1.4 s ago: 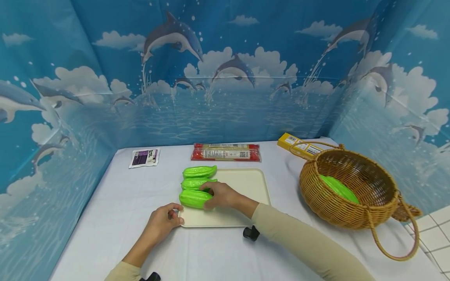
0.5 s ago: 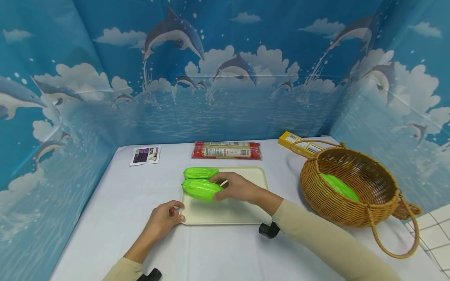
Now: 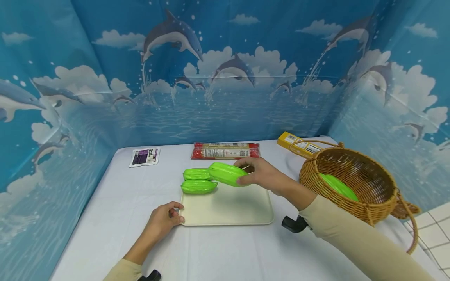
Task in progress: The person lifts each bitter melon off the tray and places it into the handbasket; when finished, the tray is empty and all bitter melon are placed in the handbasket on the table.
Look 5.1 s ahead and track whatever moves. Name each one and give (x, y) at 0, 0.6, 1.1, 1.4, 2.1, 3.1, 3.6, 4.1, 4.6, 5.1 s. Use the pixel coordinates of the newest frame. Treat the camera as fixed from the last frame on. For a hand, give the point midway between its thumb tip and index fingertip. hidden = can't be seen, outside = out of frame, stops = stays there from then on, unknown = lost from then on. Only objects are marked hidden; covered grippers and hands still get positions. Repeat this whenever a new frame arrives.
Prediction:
green bitter melon: (229, 174) (267, 158) (300, 147) (318, 146) (346, 155) (342, 178) stops
right hand: (242, 174) (278, 157) (308, 145) (326, 142) (351, 148) (344, 171) (344, 170) (346, 163) (312, 139) (234, 169)

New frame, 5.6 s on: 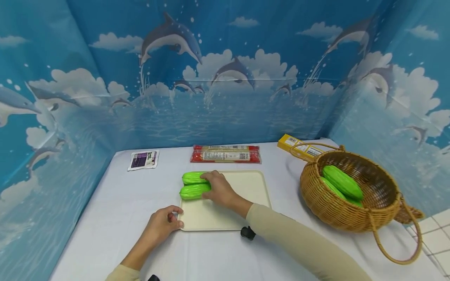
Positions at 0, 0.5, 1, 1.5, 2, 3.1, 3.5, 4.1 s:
green bitter melon: (197, 191) (195, 194) (193, 193) (198, 184) (223, 174) (299, 156) (340, 148) (347, 168)
right hand: (207, 187) (203, 192) (200, 194) (205, 185) (229, 175) (306, 152) (341, 142) (341, 160)

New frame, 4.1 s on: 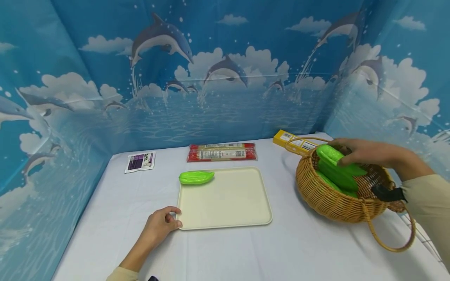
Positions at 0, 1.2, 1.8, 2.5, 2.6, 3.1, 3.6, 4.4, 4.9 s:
green bitter melon: (340, 161) (348, 172) stops
right hand: (335, 153) (336, 165) (326, 135) (247, 150) (236, 155) (212, 166) (207, 170) (201, 177) (200, 175)

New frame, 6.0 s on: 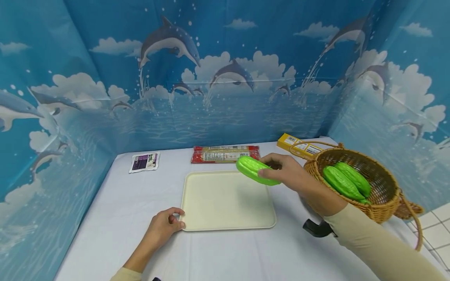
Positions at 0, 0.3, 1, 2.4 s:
green bitter melon: (258, 171) (284, 173) (338, 168) hidden
right hand: (265, 168) (292, 171) (344, 156) unknown

